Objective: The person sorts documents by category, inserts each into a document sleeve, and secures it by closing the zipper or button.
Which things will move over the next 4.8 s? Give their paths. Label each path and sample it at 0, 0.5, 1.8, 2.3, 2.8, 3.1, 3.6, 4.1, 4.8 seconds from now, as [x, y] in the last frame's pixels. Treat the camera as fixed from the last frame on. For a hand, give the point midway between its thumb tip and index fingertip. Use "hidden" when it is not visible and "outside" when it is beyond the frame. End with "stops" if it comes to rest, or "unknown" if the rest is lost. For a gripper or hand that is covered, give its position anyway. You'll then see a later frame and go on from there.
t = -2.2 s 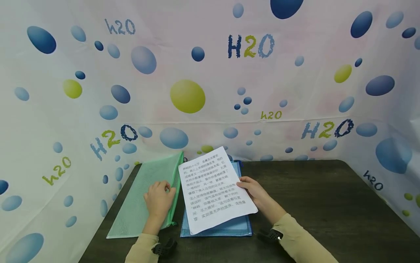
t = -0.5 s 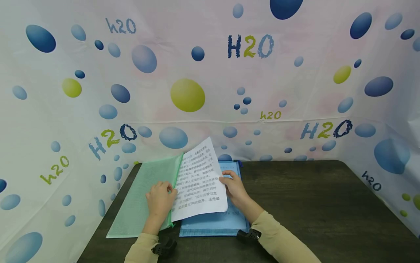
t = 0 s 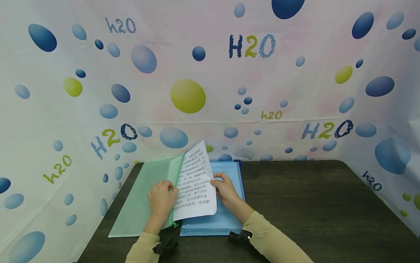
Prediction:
white sheet with Chinese text: [190, 184] [186, 185] [179, 186] [164, 189] [156, 192] stops
right hand: [210, 179] [200, 183] [197, 187] [187, 190] [180, 194] [178, 190] [187, 188] [184, 197] [184, 203]

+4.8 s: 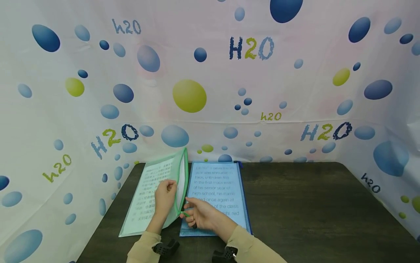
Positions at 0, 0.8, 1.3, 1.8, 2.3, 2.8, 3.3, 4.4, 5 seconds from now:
left hand: [175, 184] [166, 197] [178, 221] [174, 212] [171, 215] [168, 214] [164, 213] [166, 219] [168, 226]
right hand: [184, 203] [184, 205] [183, 205] [182, 210] [184, 208] [183, 201] [179, 192] [180, 184] [182, 173]

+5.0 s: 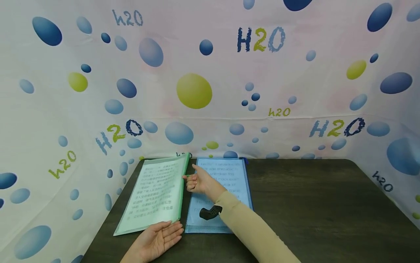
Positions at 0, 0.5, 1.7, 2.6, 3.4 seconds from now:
right hand: [187, 170] [187, 162] [191, 143] [194, 137] [197, 150]

